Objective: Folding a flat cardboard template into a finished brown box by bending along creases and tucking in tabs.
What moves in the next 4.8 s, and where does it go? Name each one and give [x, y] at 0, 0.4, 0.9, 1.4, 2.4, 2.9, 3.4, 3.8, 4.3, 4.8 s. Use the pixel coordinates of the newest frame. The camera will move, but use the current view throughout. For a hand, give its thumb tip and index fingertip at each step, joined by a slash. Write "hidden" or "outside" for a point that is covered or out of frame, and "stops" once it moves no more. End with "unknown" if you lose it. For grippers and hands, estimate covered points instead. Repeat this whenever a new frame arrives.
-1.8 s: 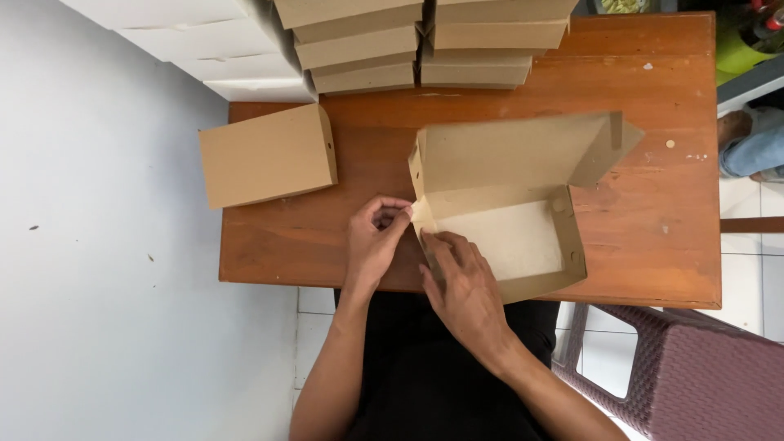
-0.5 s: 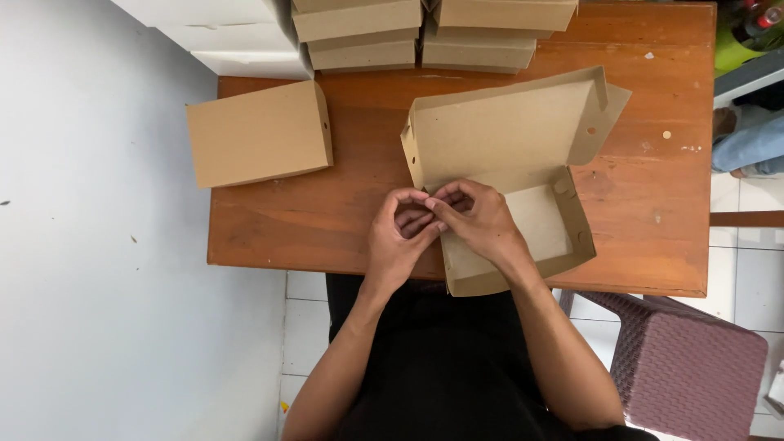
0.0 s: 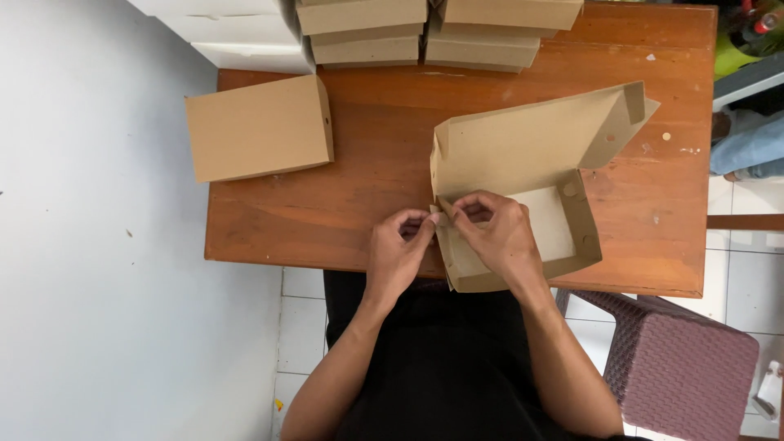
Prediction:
brown cardboard box with hinged lid: [521, 187] [539, 218] [541, 218] [543, 219] [536, 225] [532, 213] [532, 205] stops
left hand: [437, 215]/[437, 217] [438, 216]/[441, 214] [438, 212]/[440, 213] [448, 218]/[450, 211] [447, 214]/[445, 218] [437, 209]/[432, 217] [439, 204]/[432, 212] [436, 200]/[431, 208] [435, 199]/[440, 207] [448, 211]/[436, 202]
right hand: [455, 213]/[455, 208] [460, 220]/[471, 241] [469, 219]/[481, 245] [469, 218]/[471, 224] [455, 207]/[469, 181] [469, 212]/[477, 178] [470, 207]/[478, 166] [464, 201]/[470, 172] [481, 191]/[484, 177] [465, 194]/[465, 184]

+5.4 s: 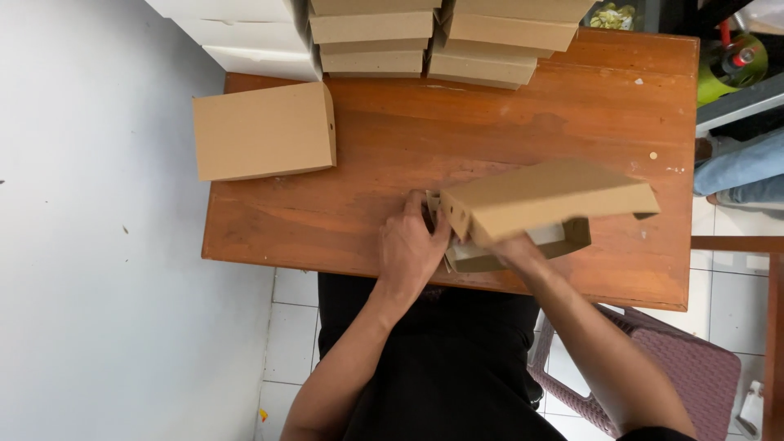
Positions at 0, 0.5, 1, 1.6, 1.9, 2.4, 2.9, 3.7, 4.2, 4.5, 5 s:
brown cardboard box with hinged lid: [529, 213] [530, 218] [502, 231] [515, 231] [510, 231] [508, 233] [504, 233] stops
left hand: [438, 208]/[429, 208] [437, 218]/[426, 195] [415, 209]/[416, 177] [525, 277]/[514, 265] [526, 272]/[522, 256] [555, 281]/[559, 239] [544, 274]/[536, 268] [544, 270]/[535, 277] [549, 266]/[539, 275] [549, 268]/[538, 277] [550, 257]/[538, 262]
right hand: [455, 212]/[451, 214] [449, 216]/[456, 211] [522, 252]/[525, 242] [567, 246]/[560, 248] [573, 268]/[571, 261] [562, 274]/[562, 270] [557, 282]/[559, 276] [561, 276]/[561, 278] [558, 274]/[558, 277] [560, 275]/[559, 280] [562, 282]/[562, 284]

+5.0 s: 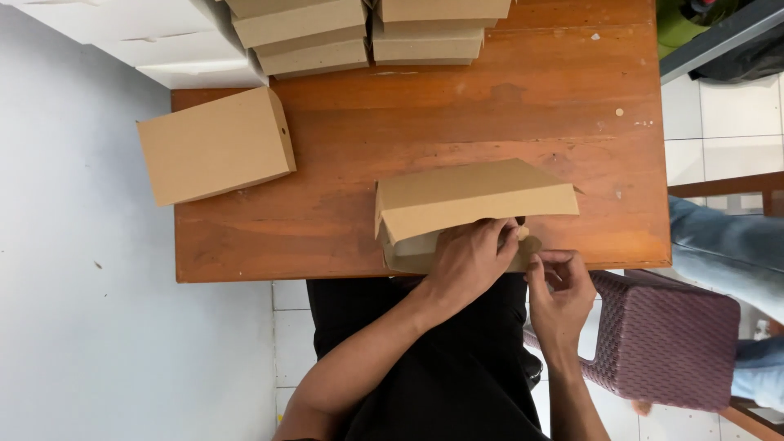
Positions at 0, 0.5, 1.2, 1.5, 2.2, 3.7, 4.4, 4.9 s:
brown cardboard box with hinged lid: [466, 212] [471, 194] [481, 179] [483, 184] [475, 174] [473, 159] [459, 150] [464, 158]
left hand: [517, 232]/[508, 238] [517, 228]/[516, 231] [492, 252]/[500, 220] [494, 264]/[489, 245] [505, 236]/[507, 229] [507, 214]/[503, 200] [501, 205]/[508, 187] [503, 224]/[504, 197]
right hand: [536, 255]/[536, 257] [507, 264]/[513, 265] [499, 258]/[522, 223] [532, 238]/[528, 230] [518, 240]/[529, 222] [516, 203]/[522, 209] [512, 200]/[509, 202] [506, 202]/[513, 197]

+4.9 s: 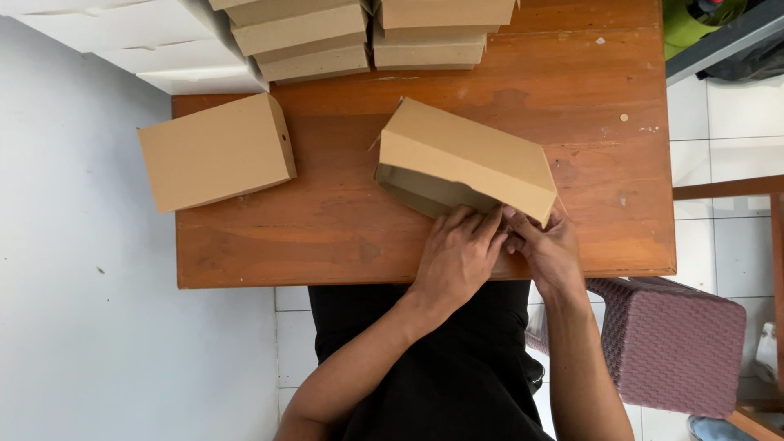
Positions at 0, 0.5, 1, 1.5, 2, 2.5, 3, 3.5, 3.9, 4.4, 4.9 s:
brown cardboard box with hinged lid: [464, 167] [456, 177] [496, 155] [484, 204] [463, 207] [481, 228] [505, 234] [504, 236] [503, 233] [491, 219] [490, 217]
left hand: [503, 235]/[504, 207] [489, 257]/[480, 225] [478, 260]/[486, 250] [507, 290]/[522, 253] [511, 269]/[514, 253] [396, 214]/[410, 198] [413, 221]/[403, 201] [404, 230]/[411, 226] [410, 226]/[416, 219] [406, 212]/[405, 207] [402, 205]/[399, 209]
right hand: [507, 211]/[513, 206] [533, 220]/[562, 189] [604, 201]/[602, 196] [587, 206]/[588, 183] [549, 214]/[552, 202] [564, 195]/[597, 173] [441, 251]/[466, 237] [460, 234]/[469, 247] [443, 227]/[442, 232] [431, 210]/[438, 211] [430, 208]/[436, 207]

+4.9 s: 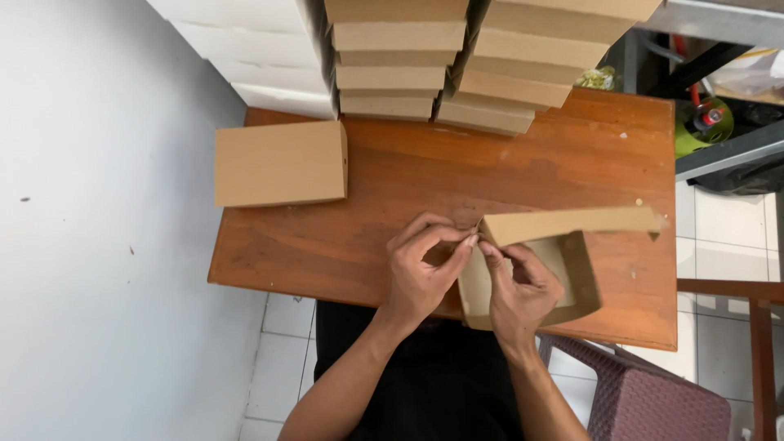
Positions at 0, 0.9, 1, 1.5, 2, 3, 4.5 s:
brown cardboard box with hinged lid: [545, 257] [554, 261] [555, 263] [554, 269] [554, 267] [543, 281] [541, 282]
left hand: [473, 234]/[471, 236] [485, 240]/[481, 245] [486, 242]/[481, 247] [488, 249]/[484, 254] [484, 246]/[483, 242] [481, 251]/[482, 237] [485, 245]/[489, 226]
right hand: [484, 243]/[490, 243] [492, 247]/[495, 249] [495, 250]/[497, 252] [499, 258]/[499, 255] [493, 253]/[499, 248] [494, 258]/[489, 254] [496, 246]/[495, 244]

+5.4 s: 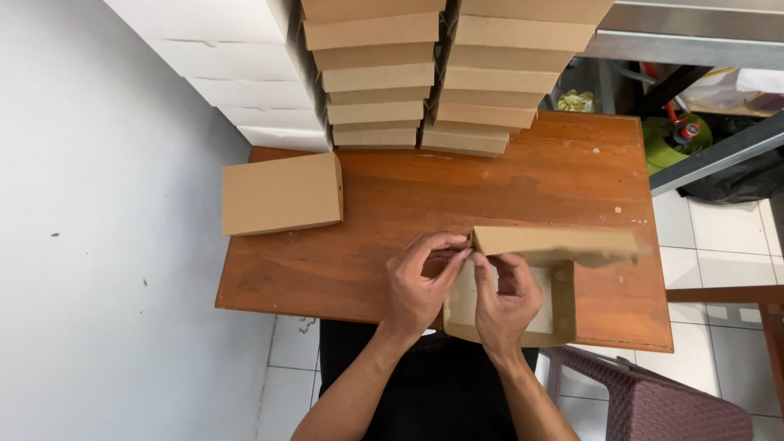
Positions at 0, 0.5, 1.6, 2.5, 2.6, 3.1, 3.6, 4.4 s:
brown cardboard box with hinged lid: [529, 277] [523, 278] [520, 293] [527, 301] [529, 303] [524, 298] [514, 304] [524, 279]
left hand: [467, 249]/[463, 235] [460, 245]/[458, 240] [458, 258]/[459, 249] [458, 259]/[453, 251] [451, 259]/[449, 252] [455, 257]/[455, 253] [450, 253]/[453, 249] [460, 247]/[463, 241]
right hand: [480, 258]/[487, 248] [479, 258]/[482, 256] [474, 263]/[476, 253] [473, 262]/[476, 255] [471, 261]/[475, 255] [474, 263]/[472, 274] [466, 263]/[476, 258] [475, 250]/[481, 241]

